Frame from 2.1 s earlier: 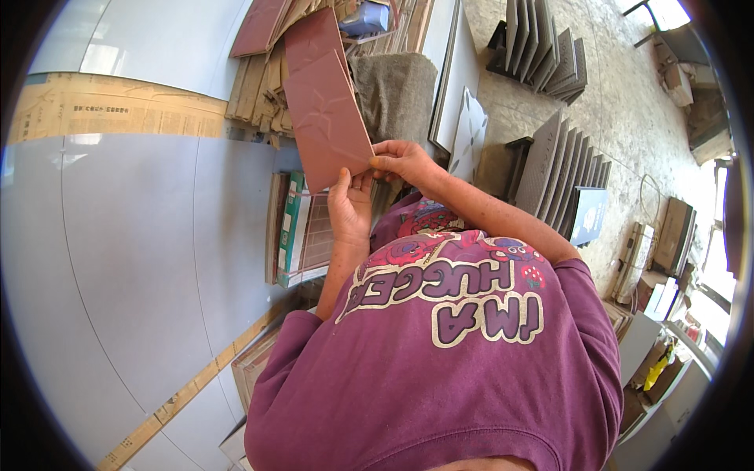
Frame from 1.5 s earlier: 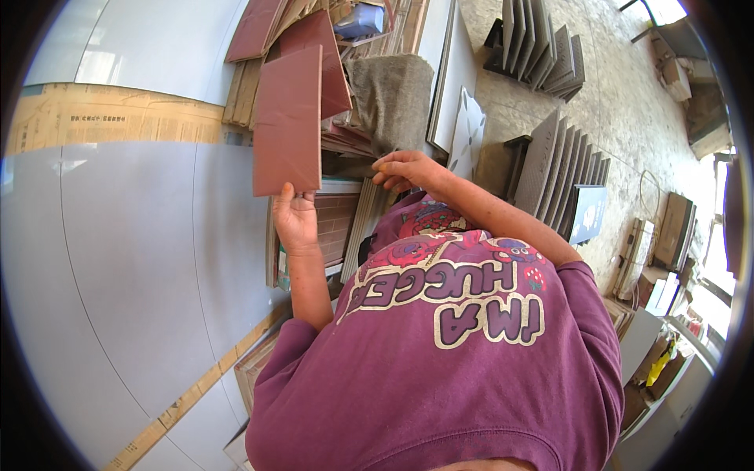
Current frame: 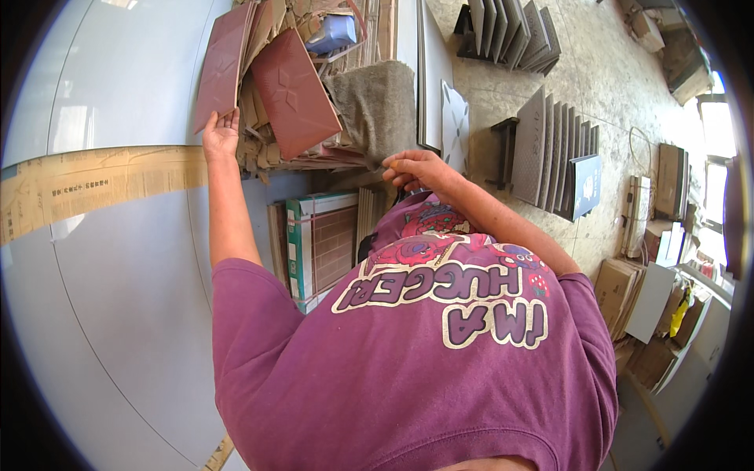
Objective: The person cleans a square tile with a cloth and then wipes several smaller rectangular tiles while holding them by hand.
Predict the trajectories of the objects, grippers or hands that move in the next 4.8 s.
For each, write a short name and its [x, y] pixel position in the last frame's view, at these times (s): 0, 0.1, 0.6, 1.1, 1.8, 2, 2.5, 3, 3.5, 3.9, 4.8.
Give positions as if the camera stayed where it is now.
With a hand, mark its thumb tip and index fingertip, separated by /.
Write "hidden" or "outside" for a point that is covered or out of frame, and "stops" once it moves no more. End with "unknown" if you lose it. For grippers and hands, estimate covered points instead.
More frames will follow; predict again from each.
reddish-brown rectangular tile: [222, 68] [222, 67] [220, 68] [219, 67] [218, 64] [220, 55] [223, 44] [243, 47] stops
reddish-brown rectangular tile: [295, 94] [295, 94] [295, 94] [295, 94] [295, 94] [295, 94] [295, 94] [295, 94] [295, 94] [296, 94] [301, 119]
left hand: [215, 112]/[218, 107] [216, 110]/[219, 105] [217, 111]/[220, 111] [209, 107]/[213, 105] [214, 102]/[217, 107] [212, 95]/[213, 107] [211, 79]/[217, 93] [223, 114]/[220, 111] [280, 161]/[285, 158] [282, 150]/[288, 151] [299, 163]/[296, 157]
right hand: [397, 161]/[388, 165] [395, 161]/[387, 165] [394, 160]/[386, 165] [395, 158]/[388, 162] [394, 158]/[387, 163] [397, 156]/[390, 161] [400, 156]/[392, 161] [405, 158]/[397, 163] [407, 162]/[398, 168] [411, 165]/[402, 170] [419, 168]/[410, 172]

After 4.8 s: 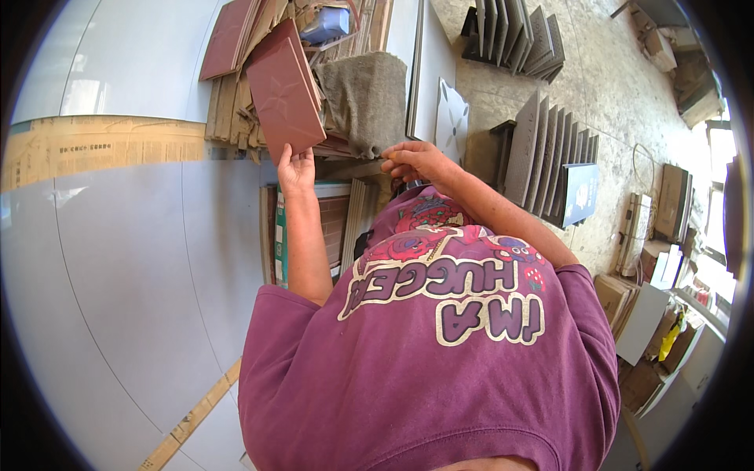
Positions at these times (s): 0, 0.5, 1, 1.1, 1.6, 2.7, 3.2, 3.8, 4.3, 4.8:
reddish-brown rectangular tile: [285, 101] [284, 119] [222, 99] [217, 92] [222, 75] [222, 65] [218, 53] [218, 45] [211, 50] [211, 50]
reddish-brown rectangular tile: [280, 34] [280, 34] [280, 34] [280, 34] [280, 34] [280, 34] [280, 34] [280, 34] [280, 34] [282, 80]
left hand: [285, 145]/[283, 140] [277, 172]/[272, 162] [212, 152]/[211, 143] [206, 141]/[205, 134] [209, 115]/[209, 113] [222, 100]/[225, 98] [211, 87]/[213, 86] [212, 73]/[208, 78] [264, 130]/[261, 125] [272, 127]/[269, 125]
right hand: [393, 152]/[386, 158] [391, 153]/[385, 158] [391, 150]/[384, 154] [392, 147]/[383, 150] [385, 130]/[371, 130] [375, 143]/[365, 145] [384, 141]/[374, 143] [377, 143]/[369, 146] [337, 115]/[335, 110] [318, 109]/[318, 106]

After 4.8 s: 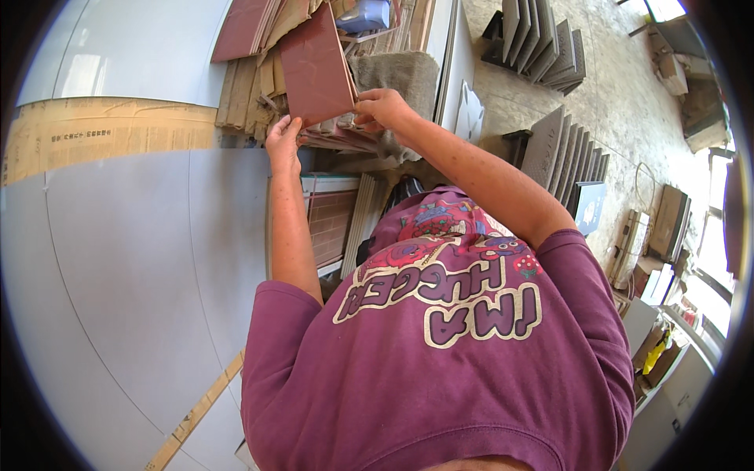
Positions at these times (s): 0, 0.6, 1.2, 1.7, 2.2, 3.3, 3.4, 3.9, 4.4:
reddish-brown rectangular tile: [317, 68] [320, 83] [320, 96] [275, 77] [261, 72] [244, 43] [242, 41] [239, 29] [244, 20]
left hand: [298, 118]/[292, 115] [296, 136]/[297, 126] [294, 168]/[295, 151] [248, 130]/[250, 119] [239, 118]/[242, 110] [246, 87]/[255, 81] [245, 85]/[253, 81] [236, 69]/[242, 67] [241, 61]/[243, 63]
right hand: [355, 106]/[352, 102] [356, 118]/[355, 117] [362, 156]/[359, 145] [311, 104]/[310, 107] [293, 90]/[291, 89] [325, 92]/[320, 87] [332, 88]/[326, 84] [347, 87]/[340, 82] [360, 95]/[353, 91]

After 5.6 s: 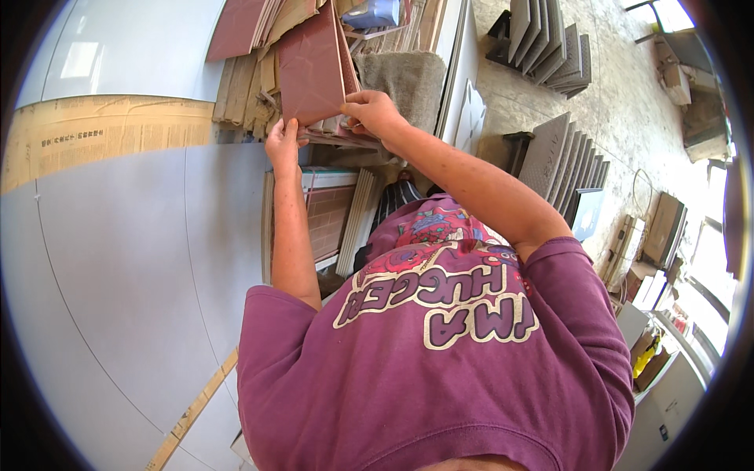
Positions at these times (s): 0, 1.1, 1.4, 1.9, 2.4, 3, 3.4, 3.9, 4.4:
reddish-brown rectangular tile: [312, 71] [331, 88] [333, 108] [279, 79] [248, 62] [237, 47] [233, 34] [232, 26] [237, 15]
left hand: [297, 118]/[292, 113] [323, 140]/[324, 128] [311, 158]/[311, 143] [257, 135]/[254, 117] [237, 99]/[237, 90] [234, 87]/[235, 83] [223, 74]/[228, 68] [233, 66]/[233, 66] [229, 39]/[226, 53]
right hand: [344, 107]/[344, 105] [360, 129]/[361, 130] [353, 151]/[357, 148] [339, 149]/[334, 137] [347, 145]/[340, 138] [338, 111]/[332, 102] [346, 120]/[341, 113] [355, 122]/[350, 117] [370, 123]/[364, 119]

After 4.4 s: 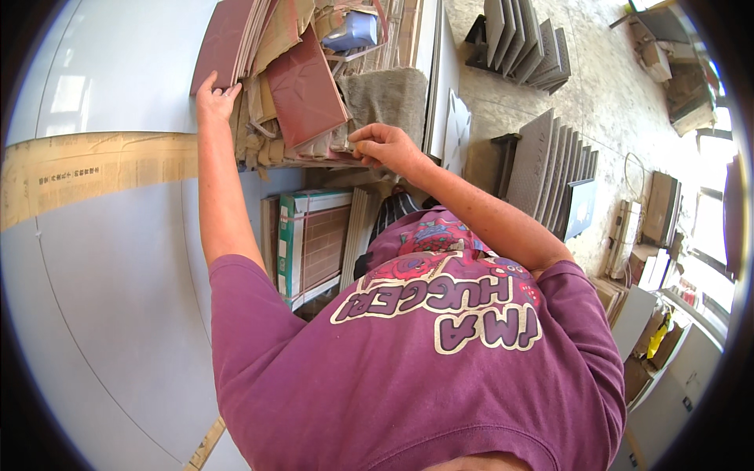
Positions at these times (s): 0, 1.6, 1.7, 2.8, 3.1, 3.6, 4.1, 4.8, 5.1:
reddish-brown rectangular tile: [305, 89] [309, 90] [311, 93] [335, 150] [310, 134] [229, 86] [224, 71] [220, 61] [218, 57]
left hand: [214, 71]/[212, 85] [290, 143]/[289, 142] [292, 146]/[291, 145] [328, 201]/[323, 185] [290, 193]/[282, 175] [214, 132]/[214, 122] [211, 114]/[214, 108] [222, 110]/[225, 106] [221, 99]/[225, 95]
right hand: [359, 144]/[352, 141] [376, 146]/[370, 137] [375, 143]/[370, 134] [378, 171]/[371, 167] [369, 183]/[356, 170] [377, 175]/[365, 167] [373, 172]/[363, 166] [374, 177]/[367, 175] [375, 178]/[369, 178]

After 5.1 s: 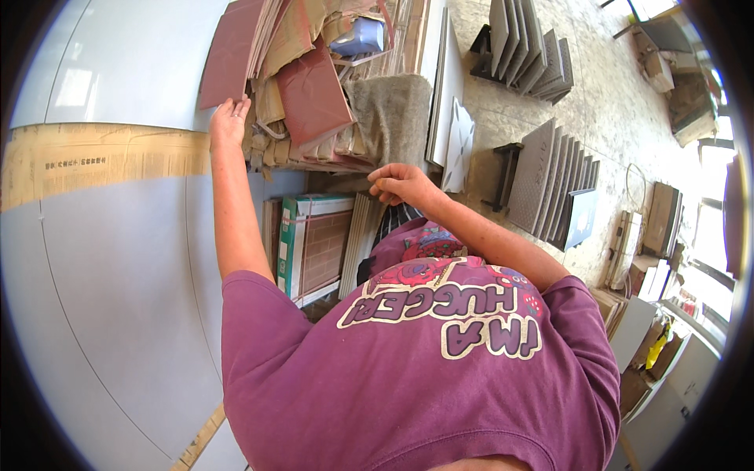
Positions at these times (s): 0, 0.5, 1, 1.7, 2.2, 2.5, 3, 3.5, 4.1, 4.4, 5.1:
reddish-brown rectangular tile: [229, 57] [232, 45] [251, 65] [251, 65] [251, 65] [251, 65] [251, 65] [251, 65] [251, 65] [251, 65] hidden
reddish-brown rectangular tile: [313, 94] [313, 94] [313, 94] [312, 95] [309, 91] [314, 94] [344, 139] [369, 155] [339, 112] [253, 86] [224, 73]
left hand: [229, 99]/[232, 95] [224, 78]/[227, 83] [270, 139]/[273, 132] [292, 139]/[293, 140] [286, 127]/[288, 127] [293, 131]/[294, 128] [323, 196]/[323, 185] [346, 216]/[345, 199] [314, 183]/[307, 164] [235, 145]/[233, 133] [213, 113]/[211, 108]
right hand: [378, 181]/[372, 181] [384, 178]/[378, 177] [389, 182]/[381, 180] [399, 191]/[391, 188] [404, 191]/[396, 188] [406, 189]/[397, 188] [400, 176]/[391, 172] [405, 190]/[401, 182] [395, 180]/[382, 165] [403, 189]/[392, 182] [404, 184]/[394, 179]

